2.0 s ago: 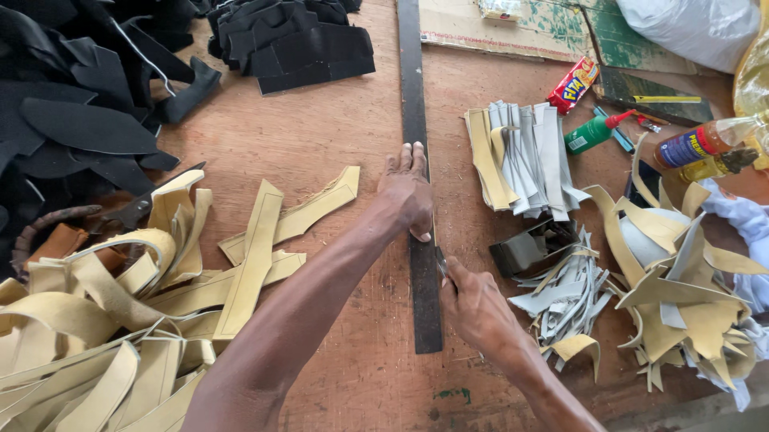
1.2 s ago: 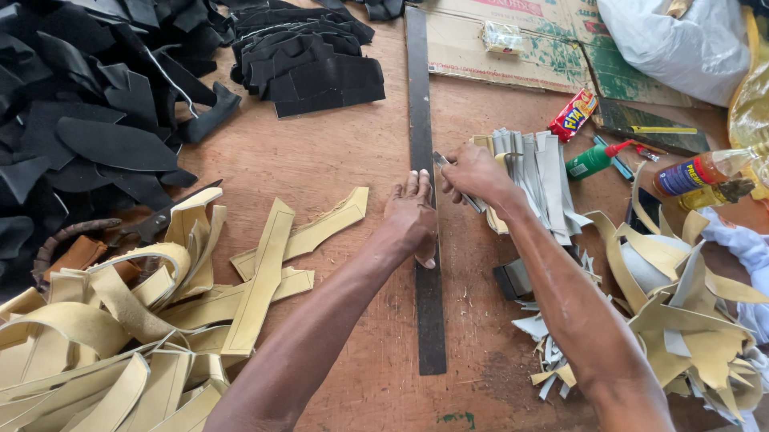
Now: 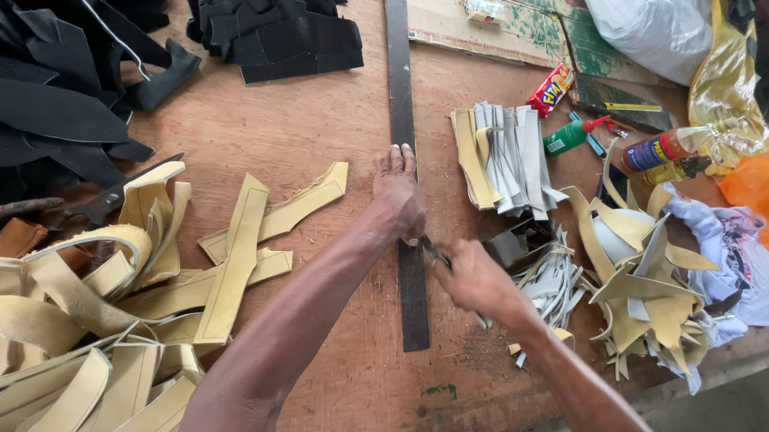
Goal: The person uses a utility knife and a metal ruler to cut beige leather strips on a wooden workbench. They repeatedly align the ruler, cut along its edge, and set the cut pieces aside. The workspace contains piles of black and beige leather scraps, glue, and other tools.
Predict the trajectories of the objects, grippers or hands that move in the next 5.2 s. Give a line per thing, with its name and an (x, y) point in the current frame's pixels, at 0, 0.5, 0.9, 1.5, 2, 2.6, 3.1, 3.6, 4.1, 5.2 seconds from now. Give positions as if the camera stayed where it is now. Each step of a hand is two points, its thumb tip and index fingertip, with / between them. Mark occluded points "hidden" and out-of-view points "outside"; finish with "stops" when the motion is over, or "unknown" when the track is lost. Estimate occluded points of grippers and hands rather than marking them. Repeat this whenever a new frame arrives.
utility knife: (442, 260) (456, 230) (438, 164) (437, 200) (437, 264) (450, 178) (444, 165) (448, 157) (445, 161) (444, 170)
left hand: (406, 233)/(401, 186) (407, 243)/(406, 192) (407, 243)/(411, 185) (408, 245)/(414, 184) (410, 241)/(400, 192) (410, 245)/(404, 177) (413, 245)/(408, 160) (415, 248)/(407, 155) (412, 244)/(407, 166) (406, 244)/(407, 167)
right hand: (436, 261)/(435, 255) (459, 226)/(450, 237) (429, 149)/(422, 157) (430, 196)/(431, 186) (436, 263)/(433, 257) (440, 159)/(433, 168) (428, 151)/(426, 160) (437, 142)/(433, 155) (428, 152)/(428, 165) (432, 152)/(427, 161)

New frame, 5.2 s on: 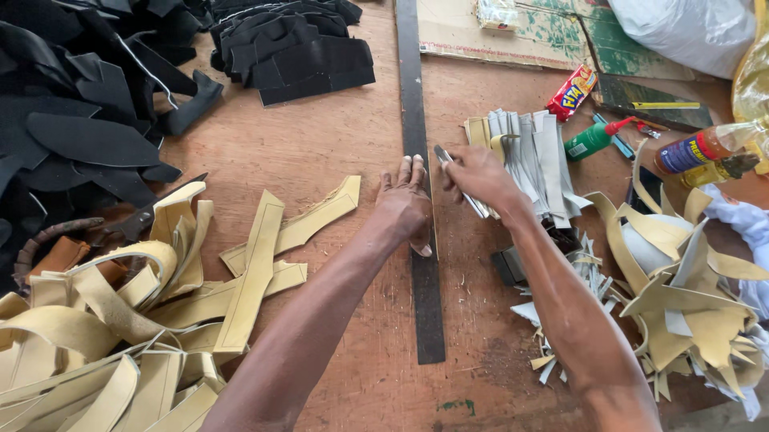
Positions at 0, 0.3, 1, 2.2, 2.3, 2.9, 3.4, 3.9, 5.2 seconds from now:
utility knife: (459, 180) (454, 170) (450, 156) (462, 147) (447, 151) (454, 170) (452, 153) (479, 196) (468, 222)
left hand: (423, 254)/(423, 177) (422, 254)/(422, 173) (420, 257)/(418, 169) (418, 254)/(419, 181) (417, 254)/(419, 176) (425, 258)/(423, 168) (421, 255)/(422, 165) stops
right hand: (447, 162)/(442, 171) (441, 156)/(437, 165) (438, 161)/(440, 140) (447, 158)/(447, 145) (437, 156)/(437, 143) (439, 158)/(438, 170) (438, 159)/(446, 149) (469, 181)/(465, 185) (455, 211)/(454, 217)

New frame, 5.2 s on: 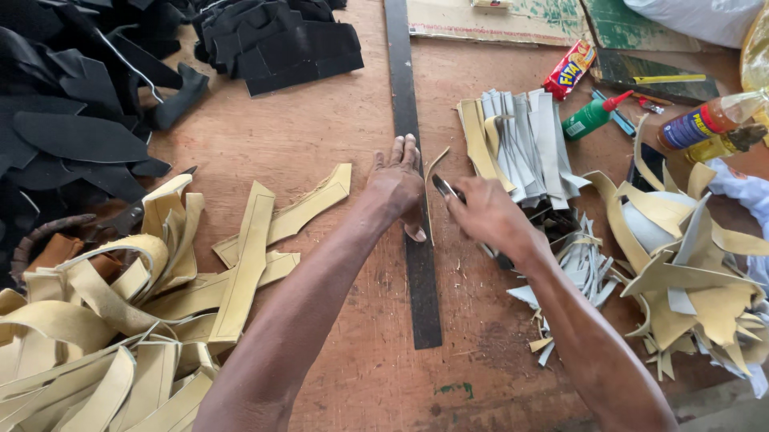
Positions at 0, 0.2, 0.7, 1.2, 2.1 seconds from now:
utility knife: (463, 206) (453, 198) (459, 271) (461, 203) (486, 301)
long dark metal ruler: (408, 156) (409, 157) (409, 156) (387, 175) (384, 176)
thin beige leather offcut: (428, 192) (428, 192) (428, 192) (428, 192) (454, 270)
left hand: (419, 239)/(413, 146) (419, 244)/(414, 147) (419, 237)/(411, 161) (396, 266)/(390, 163) (395, 267)/(411, 191)
right hand: (449, 196)/(449, 202) (442, 187)/(442, 193) (460, 265)/(462, 277) (439, 220)/(449, 190) (477, 318)/(484, 318)

